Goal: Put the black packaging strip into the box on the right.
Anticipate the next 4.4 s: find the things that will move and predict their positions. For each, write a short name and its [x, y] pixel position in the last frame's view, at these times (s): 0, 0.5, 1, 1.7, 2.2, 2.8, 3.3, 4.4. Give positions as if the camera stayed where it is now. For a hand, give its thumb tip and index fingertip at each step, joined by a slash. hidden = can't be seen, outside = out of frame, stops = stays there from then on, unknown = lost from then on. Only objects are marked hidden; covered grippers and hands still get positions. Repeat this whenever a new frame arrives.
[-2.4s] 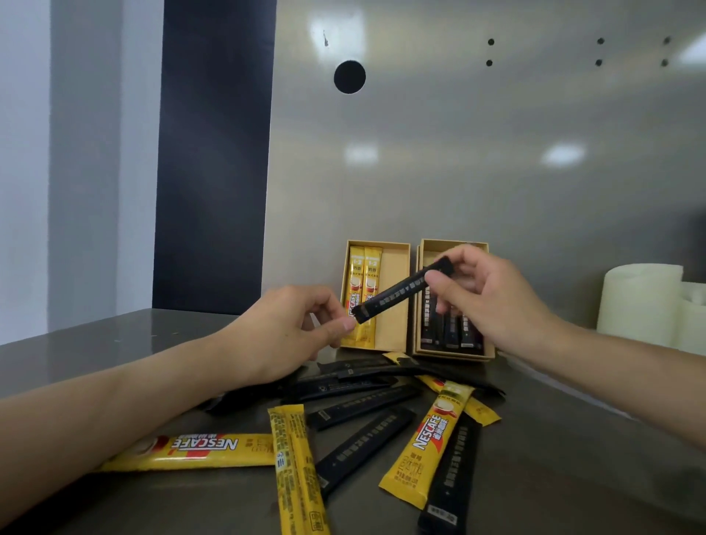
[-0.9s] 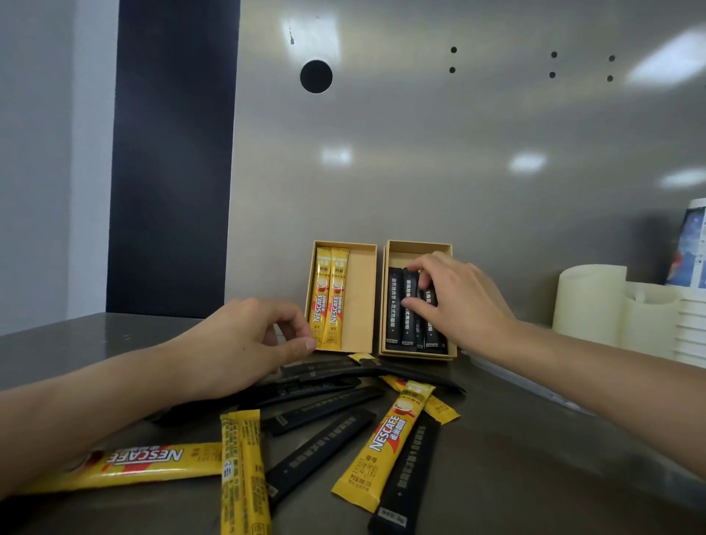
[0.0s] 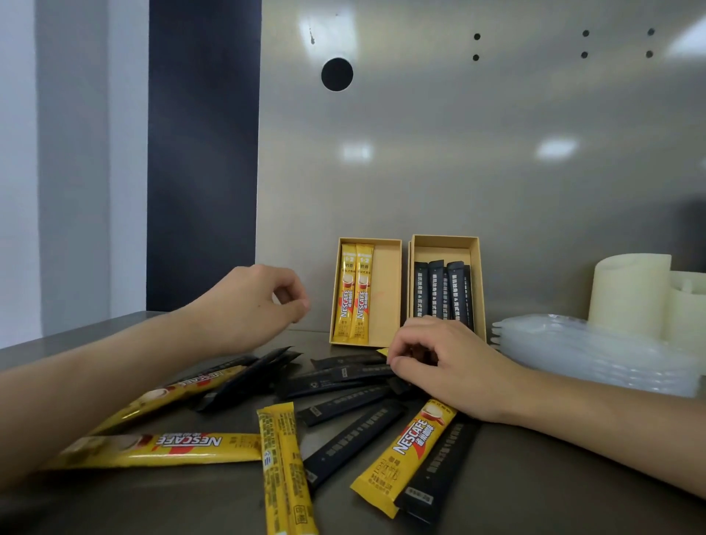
black stick packet: [370, 372] [375, 367] [393, 330] [394, 331] [401, 322] [455, 294] [454, 304] [453, 298]
bunch of black stick packets: [248, 378] [247, 388] [298, 314] [325, 326] [333, 320] [330, 321] [333, 323] [323, 328]
left hand: [312, 299]/[314, 306] [313, 362]/[297, 357] [319, 311]/[323, 305] [352, 344]/[340, 335] [350, 346]/[342, 341] [346, 345]/[339, 341] [347, 346]/[340, 343] [363, 361]/[362, 292]
right hand: [386, 359]/[386, 370] [388, 355]/[389, 359] [394, 336]/[397, 322] [406, 324]/[399, 325] [412, 311]/[407, 296] [453, 280]/[447, 246] [448, 292]/[448, 257] [358, 327]/[350, 349]

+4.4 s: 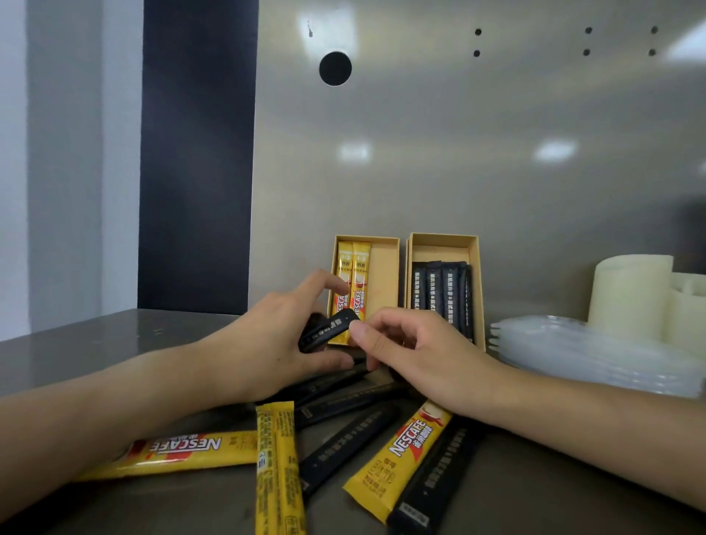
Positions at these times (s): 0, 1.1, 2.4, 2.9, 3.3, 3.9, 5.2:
black stick packet: [330, 330] [362, 310] [399, 268] [472, 268] [461, 278] [469, 303] hidden
bunch of black stick packets: [312, 325] [302, 316] [280, 313] [279, 315] [280, 317] [283, 319] [291, 320]
black stick packet: [445, 375] [445, 375] [445, 375] [445, 375] [445, 375] [445, 375] [469, 368]
left hand: [358, 361]/[358, 291] [330, 314]/[330, 339] [300, 284]/[303, 270] [299, 285]/[308, 280] [301, 287]/[311, 284] [306, 290]/[316, 282] [318, 289]/[327, 284]
right hand: [353, 326]/[345, 349] [406, 295]/[398, 303] [401, 246]/[405, 223] [460, 240]/[462, 230] [454, 258]/[448, 241] [460, 281]/[461, 257] [487, 368]/[449, 351]

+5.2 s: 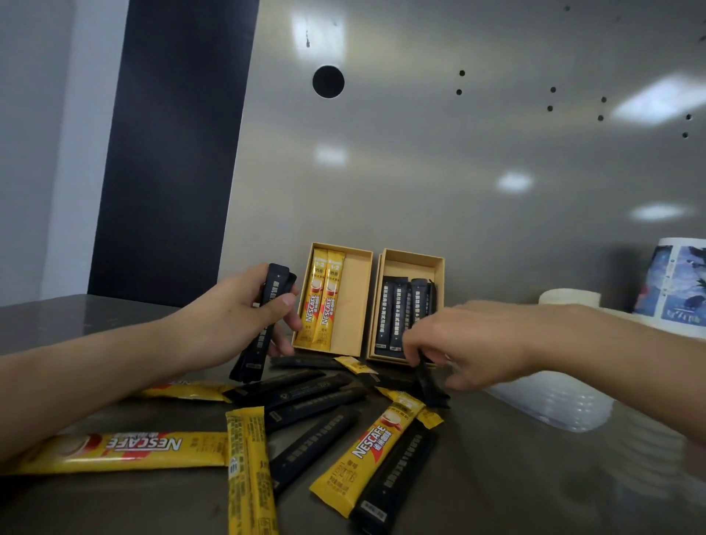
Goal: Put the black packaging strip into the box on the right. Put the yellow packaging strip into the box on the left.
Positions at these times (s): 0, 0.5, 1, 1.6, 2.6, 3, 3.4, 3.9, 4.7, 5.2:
bunch of black stick packets: [264, 323] [262, 324] [261, 324] [261, 323] [290, 337] [282, 350] [294, 404] stops
black stick packet: [427, 381] [418, 328] [418, 316] [413, 319] [415, 307] stops
black stick packet: hidden [404, 385] [404, 385] [404, 385] [474, 434] [440, 408] stops
yellow Nescafe stick packet: [389, 393] [389, 393] [389, 393] [389, 393] [388, 388] [378, 382] [376, 336] [391, 325] [398, 294] [346, 290]
left hand: [294, 295]/[303, 291] [292, 297]/[303, 291] [291, 296]/[301, 291] [292, 294]/[302, 292] [322, 345]/[310, 355] [334, 321]/[325, 375] [324, 288]/[331, 322] [331, 319]/[333, 326] [327, 345]/[324, 351] [320, 343]/[317, 349]
right hand: [442, 381]/[410, 364] [415, 338]/[410, 337] [413, 309]/[424, 268] [407, 322]/[405, 290] [405, 383]/[399, 380] [370, 390]/[375, 383] [371, 351]/[374, 345] [378, 353]/[388, 334] [393, 307]/[393, 303] [337, 282]/[343, 279]

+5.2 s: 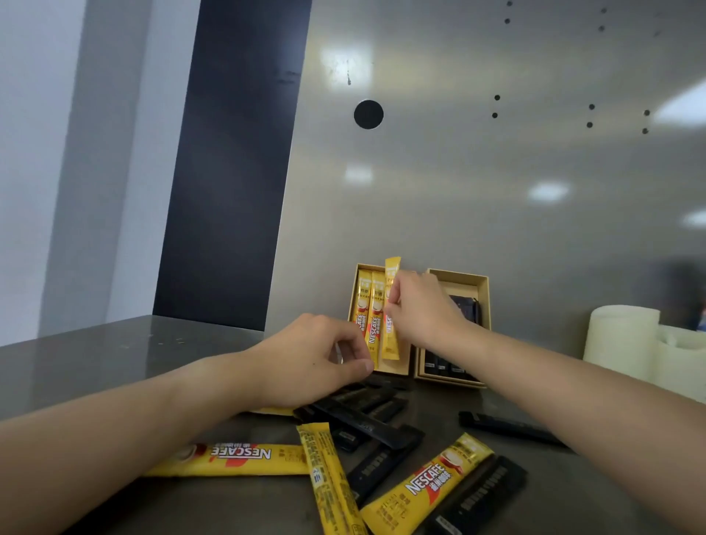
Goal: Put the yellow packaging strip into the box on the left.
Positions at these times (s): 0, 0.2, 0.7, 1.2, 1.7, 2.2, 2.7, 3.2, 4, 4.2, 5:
yellow Nescafe stick packet: [392, 309] [386, 316] [387, 322] [390, 323] [397, 317] stops
yellow Nescafe stick packet: [428, 484] [428, 484] [428, 484] [428, 484] [428, 484] [428, 471] [437, 373] [427, 366] [436, 358] [438, 354] [416, 353]
left hand: [377, 361]/[373, 368] [370, 355]/[368, 361] [370, 353]/[369, 360] [368, 351]/[366, 359] [360, 350]/[358, 357] [363, 354]/[361, 363] [395, 340]/[387, 378] [391, 335]/[375, 351] [379, 340]/[388, 314] [381, 341]/[395, 304] [370, 327]/[381, 308]
right hand: [383, 302]/[389, 299] [380, 310]/[384, 306] [379, 315]/[383, 304] [398, 320]/[386, 299] [449, 405]/[454, 417] [473, 461]/[458, 450] [462, 391]/[465, 372] [458, 390]/[443, 377] [462, 378]/[458, 389] [462, 375]/[459, 389] [454, 415]/[445, 365]

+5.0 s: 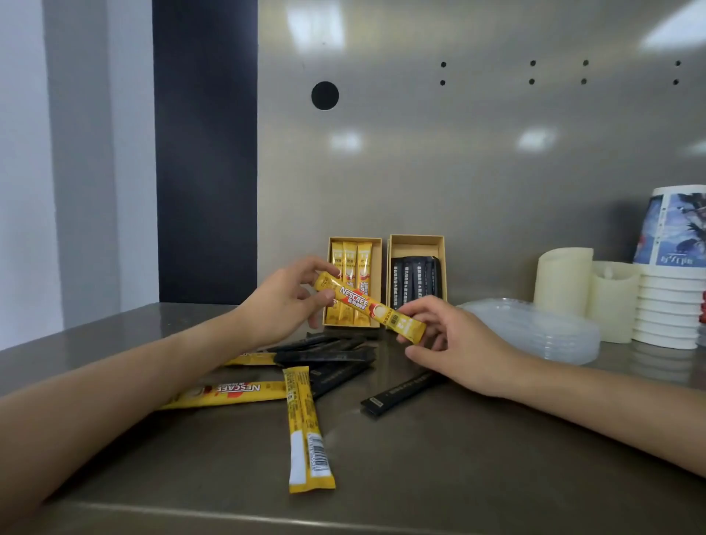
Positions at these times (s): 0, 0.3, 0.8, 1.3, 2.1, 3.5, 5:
yellow Nescafe stick packet: [370, 307] [371, 301] [381, 292] [389, 289] [403, 258] [374, 285] [372, 276]
left hand: [334, 290]/[342, 274] [332, 290]/[343, 272] [332, 295]/[348, 274] [338, 299]/[352, 275] [333, 311]/[337, 308] [337, 318]/[337, 322] [279, 338]/[283, 343]
right hand: [405, 351]/[397, 314] [412, 332]/[403, 311] [426, 304]/[417, 285] [423, 299]/[420, 272] [412, 233]/[422, 211] [370, 287]/[378, 272] [346, 352]/[339, 347]

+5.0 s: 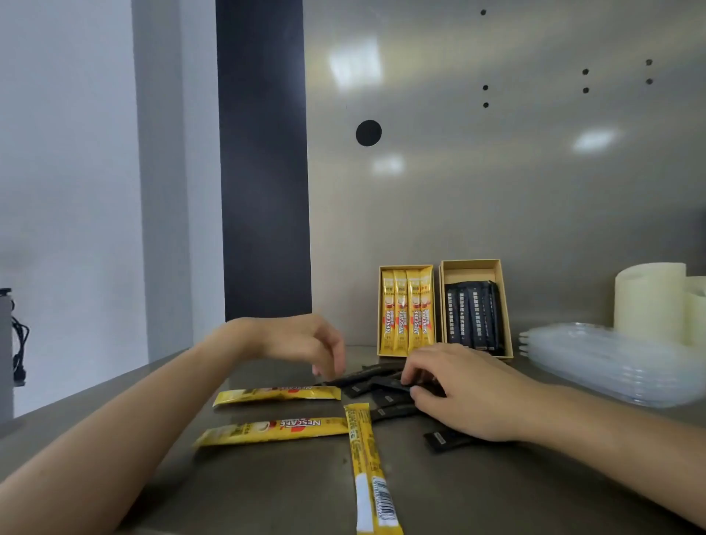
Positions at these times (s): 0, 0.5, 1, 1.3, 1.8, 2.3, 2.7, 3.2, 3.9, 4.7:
bunch of black stick packets: [392, 385] [392, 385] [392, 385] [392, 385] [392, 385] [392, 385] [392, 385] [392, 385] [392, 385] [407, 389]
yellow Nescafe stick packet: [277, 395] [305, 365] [378, 315] [397, 327] [410, 329] [427, 329] [425, 333] [447, 306] [383, 312] [385, 312]
left hand: [337, 372]/[340, 376] [359, 351]/[357, 348] [344, 264]/[341, 277] [357, 285]/[356, 290] [360, 301]/[360, 306] [401, 354]/[395, 358] [398, 354]/[401, 355] [369, 336]/[366, 342] [373, 352]/[370, 358] [376, 354]/[381, 359]
right hand: [404, 387]/[396, 382] [396, 376]/[397, 362] [394, 366]/[394, 328] [414, 353]/[408, 340] [425, 350]/[422, 323] [447, 310]/[450, 290] [431, 339]/[430, 322] [452, 297]/[455, 281] [385, 303]/[392, 298] [432, 396]/[425, 390]

